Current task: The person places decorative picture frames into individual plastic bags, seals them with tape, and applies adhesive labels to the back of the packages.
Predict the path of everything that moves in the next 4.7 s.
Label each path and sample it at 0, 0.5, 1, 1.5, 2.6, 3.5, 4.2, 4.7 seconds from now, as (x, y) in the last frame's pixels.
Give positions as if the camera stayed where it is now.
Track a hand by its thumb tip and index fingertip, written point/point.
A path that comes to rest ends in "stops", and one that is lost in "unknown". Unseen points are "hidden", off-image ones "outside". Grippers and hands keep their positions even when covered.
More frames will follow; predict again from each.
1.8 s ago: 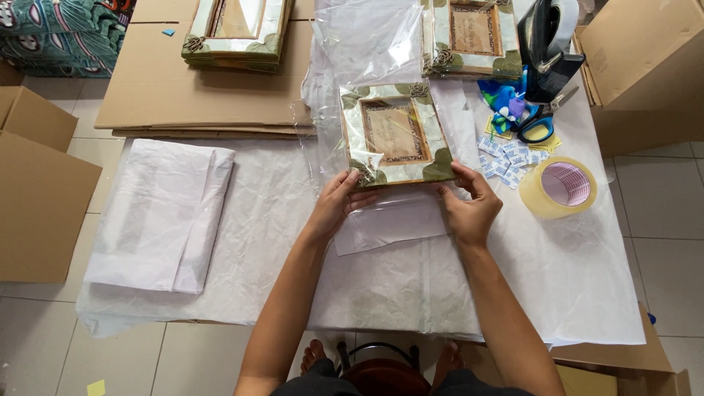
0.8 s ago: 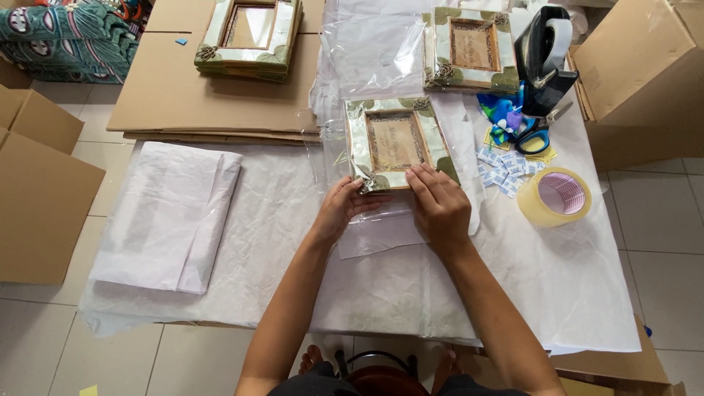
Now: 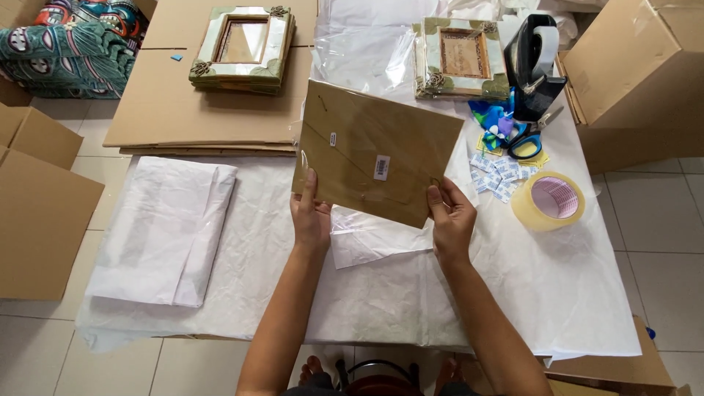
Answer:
green and white picture frame in clear bag: (376, 152) (374, 173) (375, 180) (375, 179) (374, 176) (369, 178) stops
white silica gel packet: hidden hidden hidden hidden (477, 181) (444, 200) (413, 188) (394, 180)
left hand: (311, 170)/(312, 162) (320, 174)/(317, 176) (356, 187)/(289, 169) (432, 245)/(445, 220) (418, 234)/(427, 209) (413, 231)/(424, 210) stops
right hand: (435, 188)/(438, 176) (435, 196)/(432, 202) (428, 199)/(428, 205) (432, 204)/(444, 195) (472, 187)/(483, 176) (454, 210)/(455, 203) (437, 204)/(447, 185) (421, 216)/(436, 162)

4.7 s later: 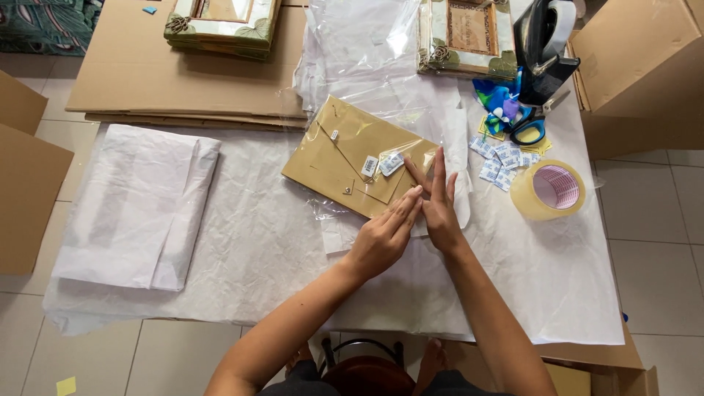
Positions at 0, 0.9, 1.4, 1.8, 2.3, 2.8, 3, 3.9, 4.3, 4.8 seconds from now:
white silica gel packet: (392, 164) (388, 162) (370, 147) (330, 133) stops
left hand: (407, 218)/(424, 200) (393, 215)/(410, 197) (374, 201)/(391, 186) (374, 202)/(385, 199) (402, 218)/(419, 203) (412, 227)/(422, 218) (410, 229)/(421, 219) stops
right hand: (420, 204)/(439, 147) (416, 199)/(404, 160) (401, 203)/(402, 170) (405, 177)/(394, 159) (440, 194)/(429, 177) (498, 136)/(481, 127) (483, 130)/(480, 120) (486, 124)/(496, 115) (481, 127)/(489, 119) (472, 126)/(491, 115)

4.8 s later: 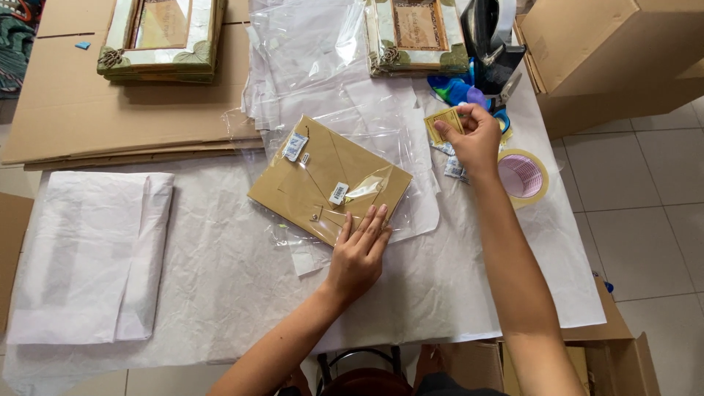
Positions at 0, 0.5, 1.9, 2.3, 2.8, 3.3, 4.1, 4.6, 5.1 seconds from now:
green and white picture frame in clear bag: (330, 181) (331, 180) (325, 188) (318, 189) (317, 189) (316, 190) (323, 167) (351, 163) (337, 159)
small yellow label card: (444, 123) (465, 122) (353, 222) (338, 218) (324, 205) (306, 200) (278, 177) hidden hidden
left hand: (382, 238)/(391, 229) (382, 237)/(391, 226) (378, 243)/(389, 215) (383, 255)/(388, 215) (388, 257)/(388, 218) (387, 250)/(385, 216) (253, 205)/(244, 173) (334, 209)/(321, 189) (295, 196)/(308, 205)
right hand: (433, 123)/(451, 110) (451, 120)/(455, 118) (391, 230)/(382, 215) (368, 243)/(358, 221) (369, 246)/(340, 223) (355, 246)/(332, 219) (354, 181)/(326, 184) (358, 152)/(376, 143) (339, 76)/(358, 15)

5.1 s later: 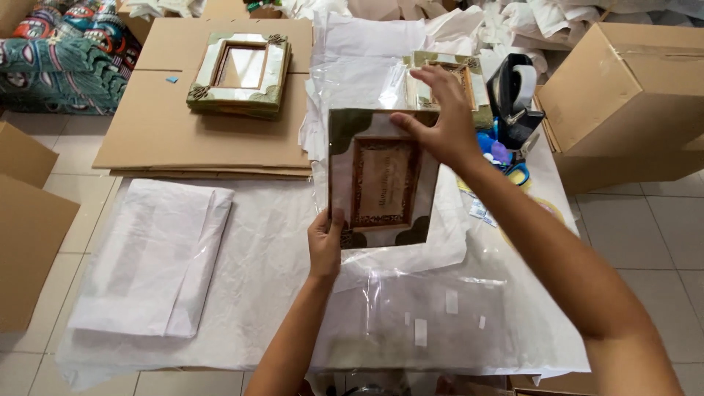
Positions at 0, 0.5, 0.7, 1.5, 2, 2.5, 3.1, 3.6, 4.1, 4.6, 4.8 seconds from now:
green and white picture frame in clear bag: (383, 179) (391, 191) (394, 189) (449, 79) stops
clear plastic bag with barcode stickers: (378, 195) (378, 195) (378, 195) (378, 195) (378, 195) (378, 195) (380, 212) (377, 91) (344, 93) stops
clear plastic bag with white stickers: (418, 319) (418, 319) (418, 319) (418, 319) (418, 319) (418, 319) (413, 302) (434, 307) (425, 271) (371, 210) (367, 207)
left hand: (338, 210)/(347, 220) (319, 204)/(335, 205) (301, 197)/(328, 187) (312, 190)/(338, 178) (314, 193)/(339, 181) (317, 196)/(337, 180) (359, 215)/(356, 203) (352, 108)/(350, 110) (329, 92)/(316, 78) (221, 85)/(183, 105) (216, 81)/(174, 101)
right hand: (391, 115)/(410, 71) (435, 140)/(436, 137) (455, 153)/(451, 149) (443, 109)/(450, 107) (440, 103)/(442, 108) (404, 274)/(395, 224) (428, 274)/(421, 250) (473, 262)/(473, 252) (478, 270)/(479, 255) (412, 207)/(420, 193) (412, 209)/(420, 194)

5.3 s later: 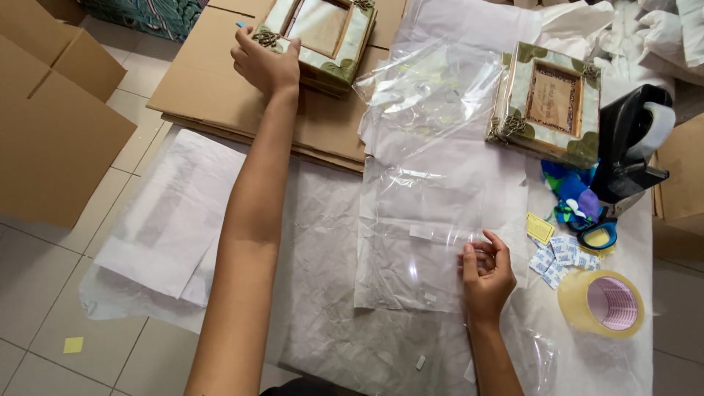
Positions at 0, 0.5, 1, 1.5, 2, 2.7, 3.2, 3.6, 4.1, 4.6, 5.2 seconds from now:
green and white picture frame: (317, 24) (315, 31) (304, 67) (333, 114) (375, 143) (418, 194) (432, 245) (434, 254) stops
clear plastic bag with white stickers: (424, 236) (422, 239) (483, 165) (453, 96) (446, 110) stops
clear plastic bag with white stickers: (456, 354) (456, 354) (456, 354) (456, 354) (456, 354) (486, 363) (451, 251) (459, 229) (444, 218) (430, 215) (420, 174)
left hand: (296, 40)/(251, 31) (282, 37)/(263, 42) (236, 97)/(242, 96) (277, 154)/(286, 157) (309, 168)/(316, 164) (347, 185)/(346, 175) (379, 208)/(376, 182) (365, 204)/(396, 209) (385, 213)/(383, 207) (385, 215)/(350, 178) (390, 220)/(389, 200)
right hand: (469, 246)/(483, 233) (469, 250)/(486, 228) (517, 202)/(530, 193) (463, 131)/(495, 116) (448, 180)/(453, 159) (465, 314)/(463, 301) (494, 208)/(493, 201) (516, 174)/(513, 175) (517, 176)/(504, 171) (469, 208)/(467, 206) (467, 193)/(456, 204)

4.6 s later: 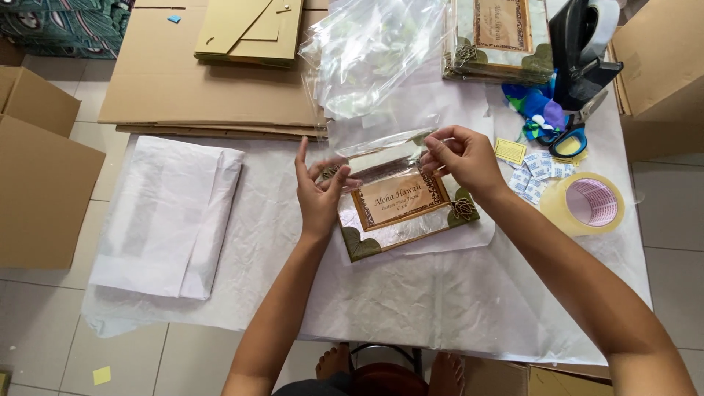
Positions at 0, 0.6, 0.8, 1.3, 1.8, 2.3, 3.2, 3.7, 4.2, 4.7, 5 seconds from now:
green and white picture frame: (403, 196) (403, 196) (402, 194) (404, 202) (429, 227) (432, 229) (438, 208) (442, 205) (443, 201) stops
clear plastic bag with white stickers: (380, 148) (357, 110) (339, 109) (322, 111) (318, 115) (328, 117) (338, 122) (343, 112) stops
left hand: (347, 167)/(306, 141) (352, 170)/(348, 152) (322, 159)/(325, 148) (317, 159)/(319, 148) (318, 159)/(321, 148) (340, 168)/(341, 154) (357, 174)/(353, 158) (354, 175)/(353, 153) (359, 177)/(354, 154) (360, 178)/(358, 152) (357, 176)/(353, 151)
right hand: (426, 141)/(426, 140) (421, 126)/(416, 141) (417, 141)/(414, 124) (410, 182)/(414, 146) (439, 186)/(441, 180) (448, 184)/(449, 184) (467, 172)/(471, 176) (470, 170)/(473, 176) stops

